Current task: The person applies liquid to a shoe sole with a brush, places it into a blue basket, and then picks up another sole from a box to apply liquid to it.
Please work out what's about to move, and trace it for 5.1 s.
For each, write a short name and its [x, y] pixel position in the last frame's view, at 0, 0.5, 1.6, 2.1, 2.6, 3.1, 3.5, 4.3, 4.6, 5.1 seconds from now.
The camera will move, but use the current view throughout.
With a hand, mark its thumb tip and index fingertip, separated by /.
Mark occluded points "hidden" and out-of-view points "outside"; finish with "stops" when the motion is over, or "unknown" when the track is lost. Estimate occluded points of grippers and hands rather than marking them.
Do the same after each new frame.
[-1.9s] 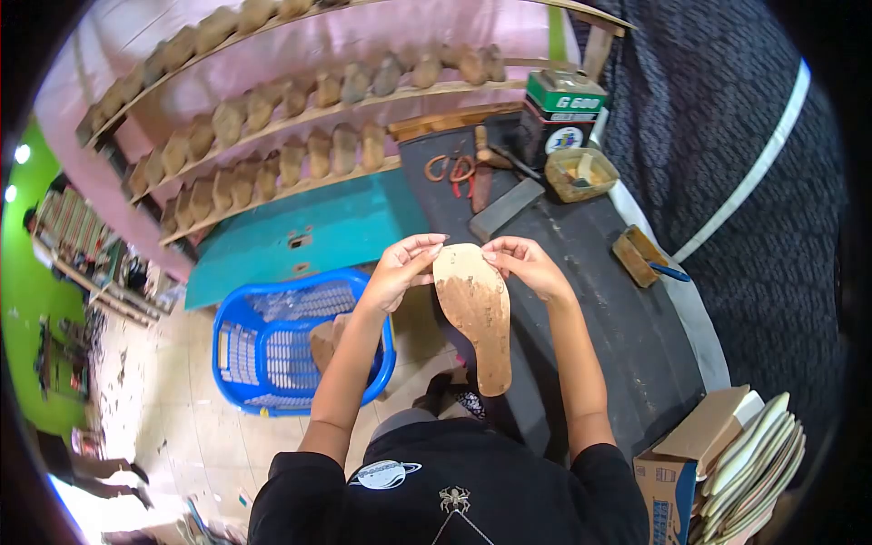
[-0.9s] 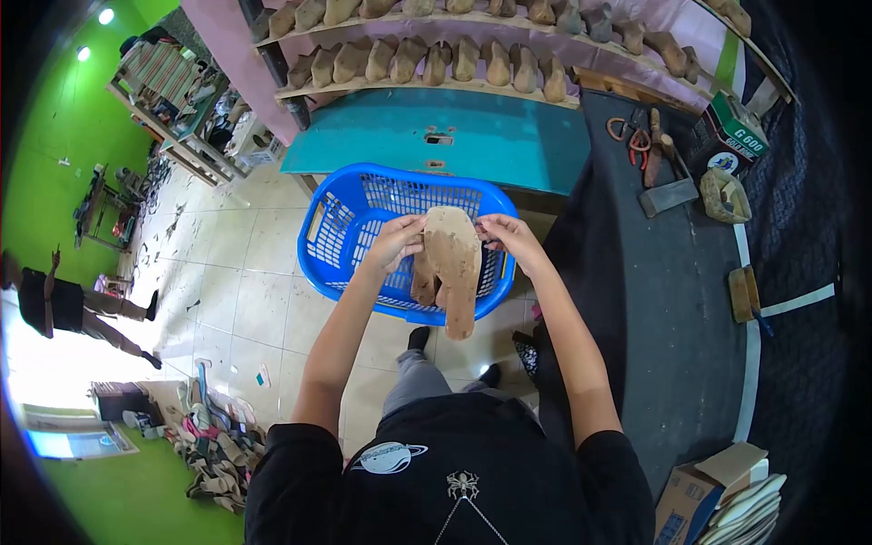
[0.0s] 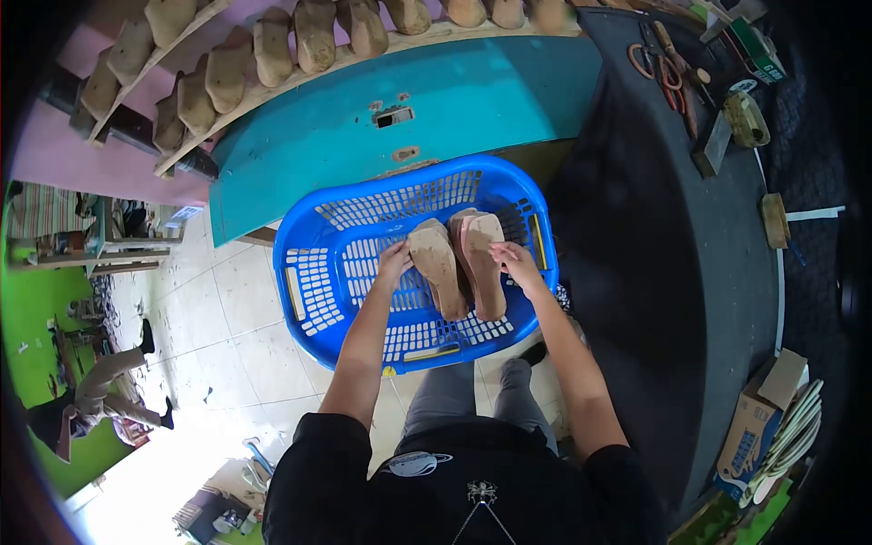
tan shoe sole: hidden hidden [794, 448] [794, 448] [792, 450] [790, 450] [777, 465] [779, 477] [803, 429] [785, 297]
left hand: [408, 242]/[411, 241] [422, 242]/[414, 236] [762, 418]/[772, 410] [766, 486]/[777, 481] [774, 476]/[788, 467] [773, 481]/[788, 468] unknown
right hand: [495, 253]/[491, 246] [501, 251]/[497, 245] [747, 441]/[747, 439] [751, 500]/[749, 497] [772, 472]/[769, 477] [772, 475]/[770, 480] [758, 494]/[756, 500] [749, 505]/[752, 515] [765, 478]/[775, 486] [771, 374]/[791, 363]

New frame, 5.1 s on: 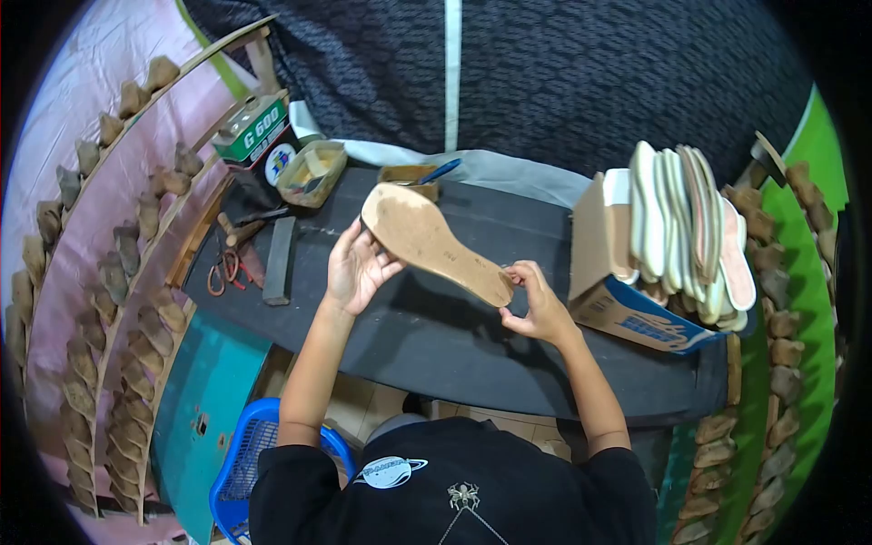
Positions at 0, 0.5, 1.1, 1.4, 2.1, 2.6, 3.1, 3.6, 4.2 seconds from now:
tan shoe sole: [432, 245] [397, 286] [403, 284] [408, 279] [407, 280] [408, 282] [396, 278] stops
blue-handled brush: [435, 174] [435, 174] [435, 174] [435, 174] [439, 160] [433, 165] [391, 262] [397, 274] [389, 273]
left hand: [353, 219]/[393, 219] [326, 264]/[351, 266] [341, 258]/[353, 261] stops
right hand: [506, 312]/[510, 270] [460, 311]/[453, 280] [457, 262]/[453, 226] [449, 171]/[470, 150] [453, 153]/[456, 147] [456, 163]/[458, 157] [409, 259]/[415, 248] [411, 274]/[412, 262] [400, 276]/[404, 265]

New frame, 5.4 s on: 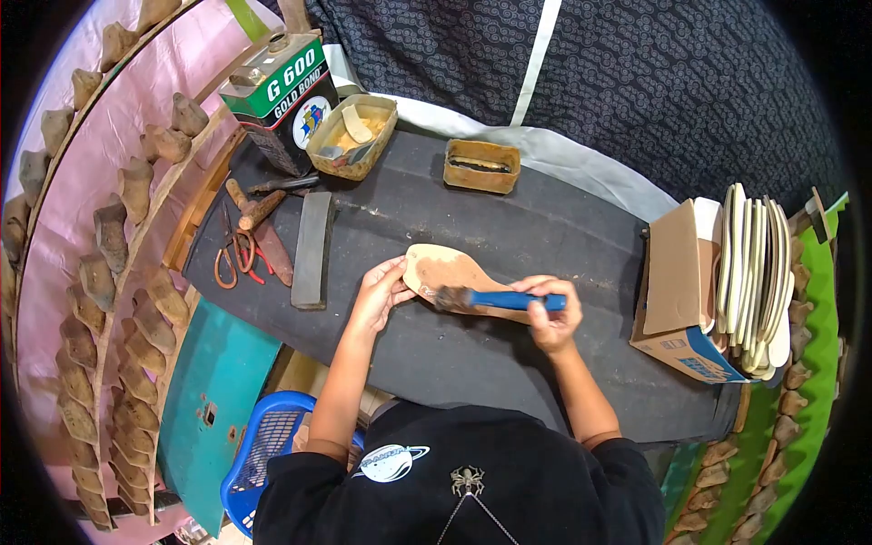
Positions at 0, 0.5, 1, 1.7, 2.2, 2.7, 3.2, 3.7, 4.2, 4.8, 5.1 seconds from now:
blue-handled brush: [500, 300] [537, 309] [494, 295] [492, 285] [544, 299] [486, 278] [545, 288] [500, 270] [520, 273] [517, 261] [500, 237]
right hand: [529, 301]/[537, 291] [557, 301]/[562, 295] [517, 299]/[526, 289] [518, 292]/[528, 280] [566, 290]/[572, 285] [515, 287]/[522, 274] [568, 271]/[573, 268] [526, 275]/[533, 264] [554, 264]/[557, 258] [522, 234]/[530, 236] [523, 224]/[529, 221]

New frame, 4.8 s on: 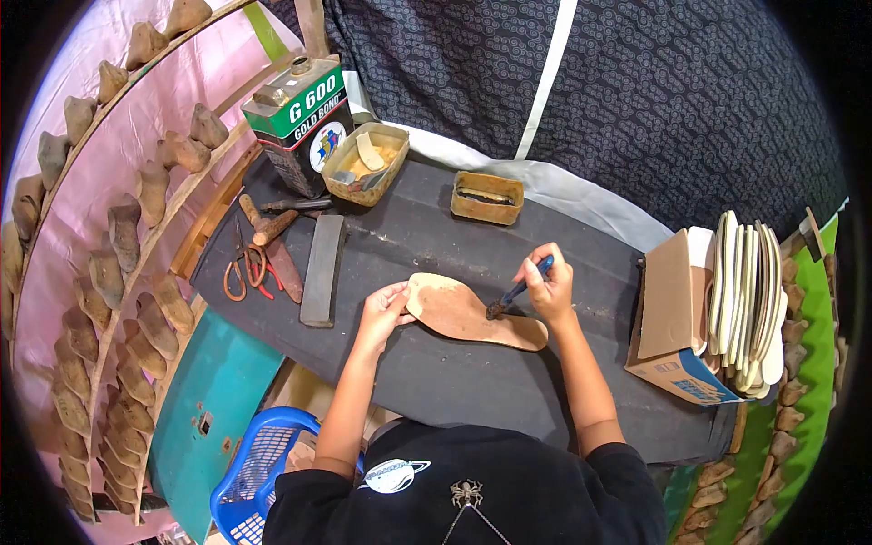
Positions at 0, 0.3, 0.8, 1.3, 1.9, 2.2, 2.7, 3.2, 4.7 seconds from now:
tan shoe sole: [471, 315] [471, 316] [465, 313] [465, 306] [466, 301] [481, 290] [489, 290] stops
blue-handled brush: [519, 287] [504, 265] [544, 309] [542, 206] [541, 193] [579, 233] [551, 321] [541, 329] [580, 350]
left hand: [408, 289]/[413, 284] [408, 290]/[413, 285] [400, 284]/[406, 279] [399, 279]/[404, 270] [400, 273]/[405, 261] [423, 248]/[430, 242] [441, 244]/[449, 239] stops
right hand: [524, 262]/[532, 264] [525, 253]/[531, 250] [561, 286]/[564, 288] [572, 205]/[574, 202] [555, 184]/[558, 183] [612, 238]/[611, 233] [575, 332]/[578, 321] [552, 347]/[564, 334] [587, 347]/[597, 341]

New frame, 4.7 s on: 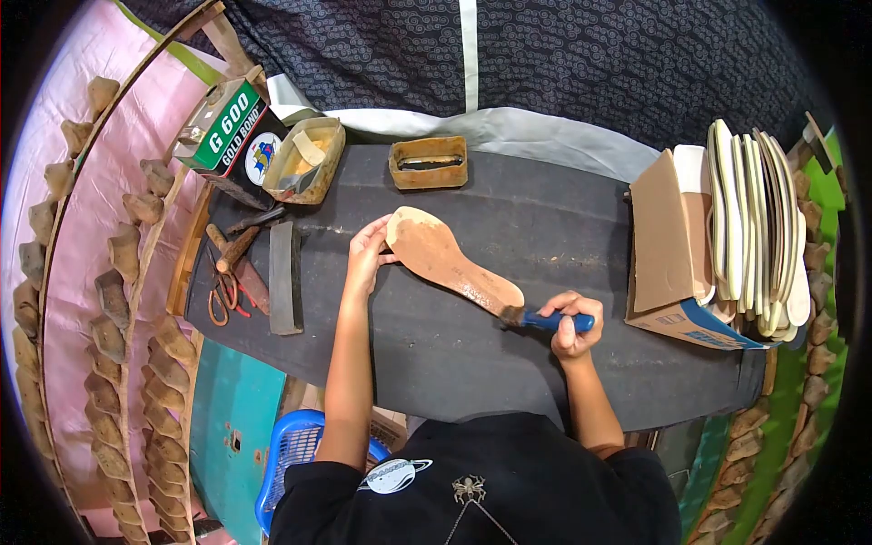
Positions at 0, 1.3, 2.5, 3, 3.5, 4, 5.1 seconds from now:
right hand: [554, 316]/[566, 306] [575, 296]/[582, 294] [558, 297]/[576, 296] [538, 316]/[553, 323] [540, 324]/[551, 333] [556, 312]/[568, 319] [559, 303]/[574, 307]

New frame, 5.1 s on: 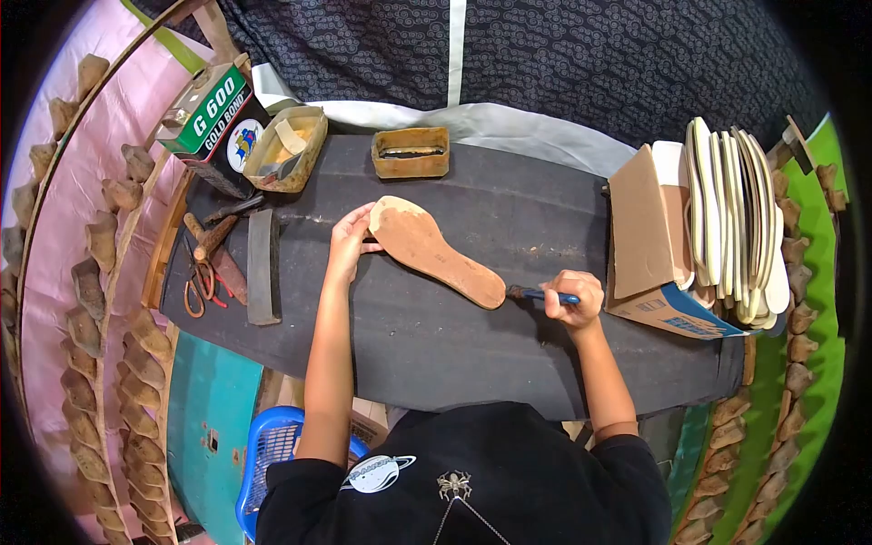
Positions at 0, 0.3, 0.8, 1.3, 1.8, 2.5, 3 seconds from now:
blue-handled brush: [542, 294] [533, 306] [545, 282] [548, 282] [550, 275] [515, 176] [447, 135]
right hand: [543, 287]/[559, 290] [534, 297]/[549, 297] [549, 270]/[563, 275] [557, 266]/[569, 271] [557, 261]/[567, 267] [550, 163]/[551, 160] [472, 120]/[469, 120]

